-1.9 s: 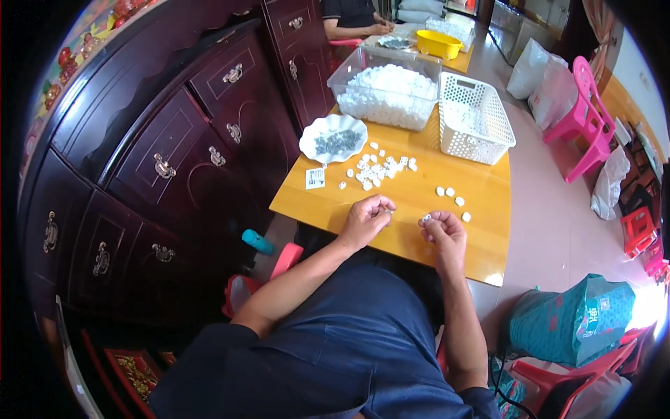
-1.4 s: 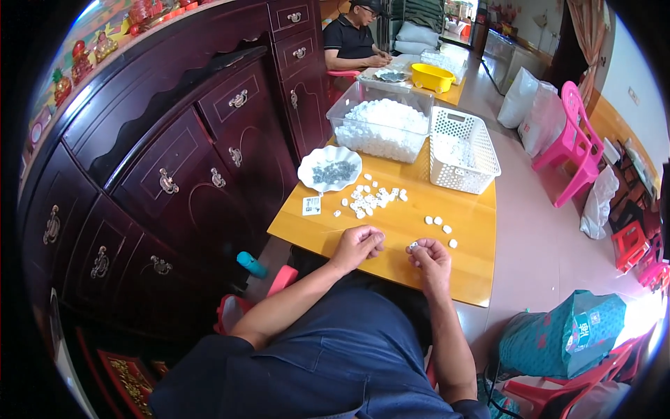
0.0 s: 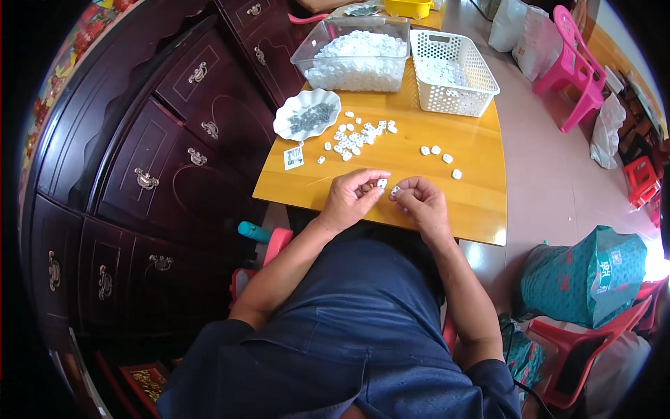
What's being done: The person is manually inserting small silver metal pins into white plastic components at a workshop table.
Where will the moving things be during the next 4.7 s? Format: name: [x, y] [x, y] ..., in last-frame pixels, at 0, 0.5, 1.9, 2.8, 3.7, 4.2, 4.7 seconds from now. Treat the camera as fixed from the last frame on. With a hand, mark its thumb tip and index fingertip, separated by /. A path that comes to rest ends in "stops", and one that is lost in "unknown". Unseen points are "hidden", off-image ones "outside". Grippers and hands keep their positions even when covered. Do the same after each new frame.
left hand: [381, 190]/[387, 176] [383, 192]/[390, 180] [389, 201]/[390, 183] [389, 200]/[391, 184] [388, 196]/[388, 183] [393, 203]/[393, 182] [388, 147]/[384, 125]

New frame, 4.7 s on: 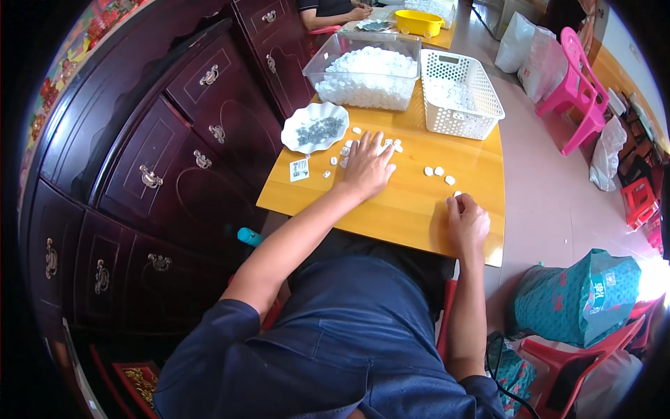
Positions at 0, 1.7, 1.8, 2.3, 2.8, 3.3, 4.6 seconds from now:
left hand: [393, 166]/[389, 144] [380, 243]/[379, 220] [379, 243]/[379, 222] [377, 241]/[380, 233] [379, 239]/[373, 237] stops
right hand: [452, 200]/[457, 204] [375, 170]/[379, 169] [368, 170]/[372, 168] [360, 176]/[363, 174] [342, 167]/[347, 165] [340, 164]/[348, 165] [332, 171]/[341, 168]

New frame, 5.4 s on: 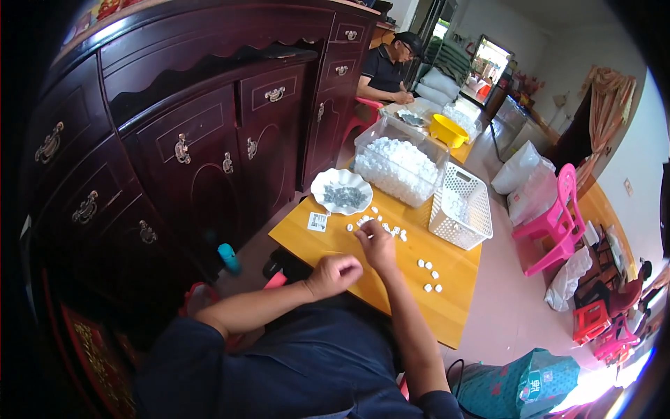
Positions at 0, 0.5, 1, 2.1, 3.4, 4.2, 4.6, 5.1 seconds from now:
right hand: [357, 232]/[363, 230] [362, 271]/[367, 272] [360, 275]/[359, 273] [356, 269]/[354, 268] [356, 271]/[352, 274] stops

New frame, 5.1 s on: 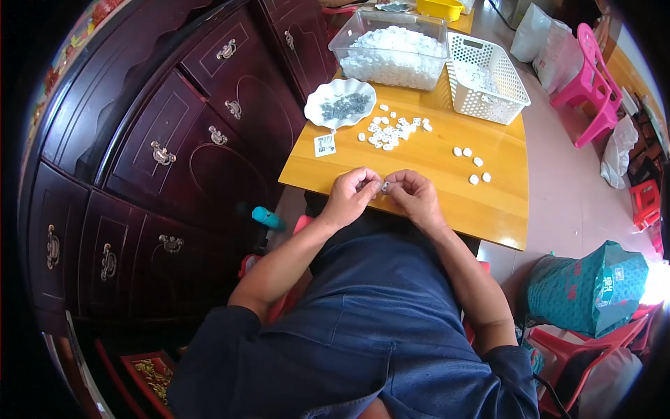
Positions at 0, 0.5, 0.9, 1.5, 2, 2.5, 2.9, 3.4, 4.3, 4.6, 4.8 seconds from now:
white plastic component with metal insert: [385, 186] [385, 186] [384, 186] [385, 185] [386, 185] [390, 180] [390, 179] [389, 180] [390, 178] stops
white plastic cap: [361, 136] [361, 136] [361, 136] [361, 136] [361, 136] [361, 136] [360, 136] [365, 143] [376, 160] stops
left hand: [379, 183]/[379, 186] [377, 184]/[377, 186] [380, 184]/[379, 184] [383, 182]/[382, 186] [381, 181]/[380, 184] [354, 146]/[353, 138] [363, 141]/[361, 131] [357, 144]/[359, 142] [373, 161]/[378, 155] stops

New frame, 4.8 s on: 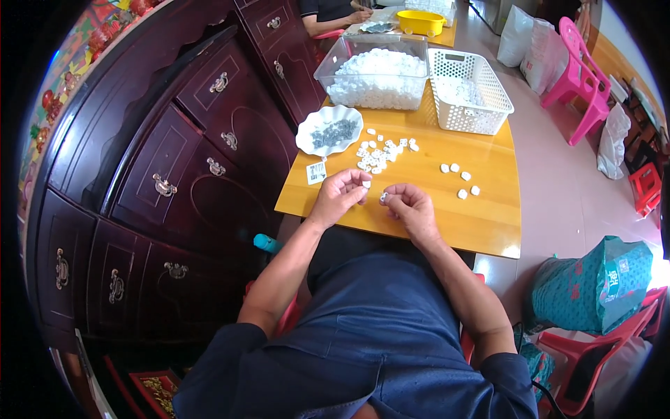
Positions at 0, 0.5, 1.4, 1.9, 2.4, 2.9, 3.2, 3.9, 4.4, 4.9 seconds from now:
white plastic cap: [366, 184] [362, 183] [373, 188] [375, 191] [378, 193] stops
left hand: [366, 186]/[369, 180] [362, 181]/[364, 180] [372, 191]/[377, 180] [371, 196]/[380, 184] [373, 198]/[382, 187] stops

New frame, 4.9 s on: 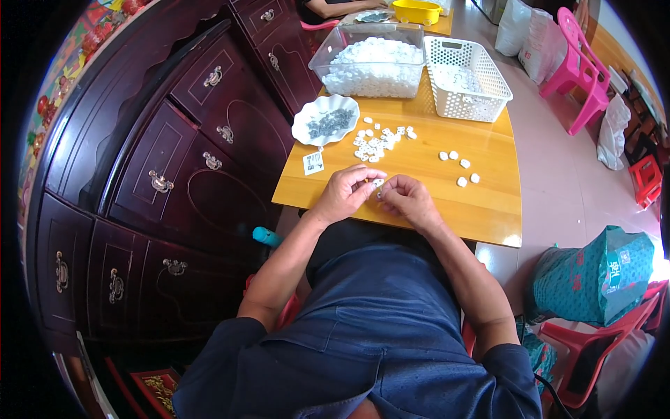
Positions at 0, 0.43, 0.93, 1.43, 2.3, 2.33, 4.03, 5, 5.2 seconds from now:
left hand: [373, 186]/[382, 178] [369, 186]/[376, 175] [367, 187]/[370, 180] [367, 188]/[365, 184] [369, 179]/[374, 172] stops

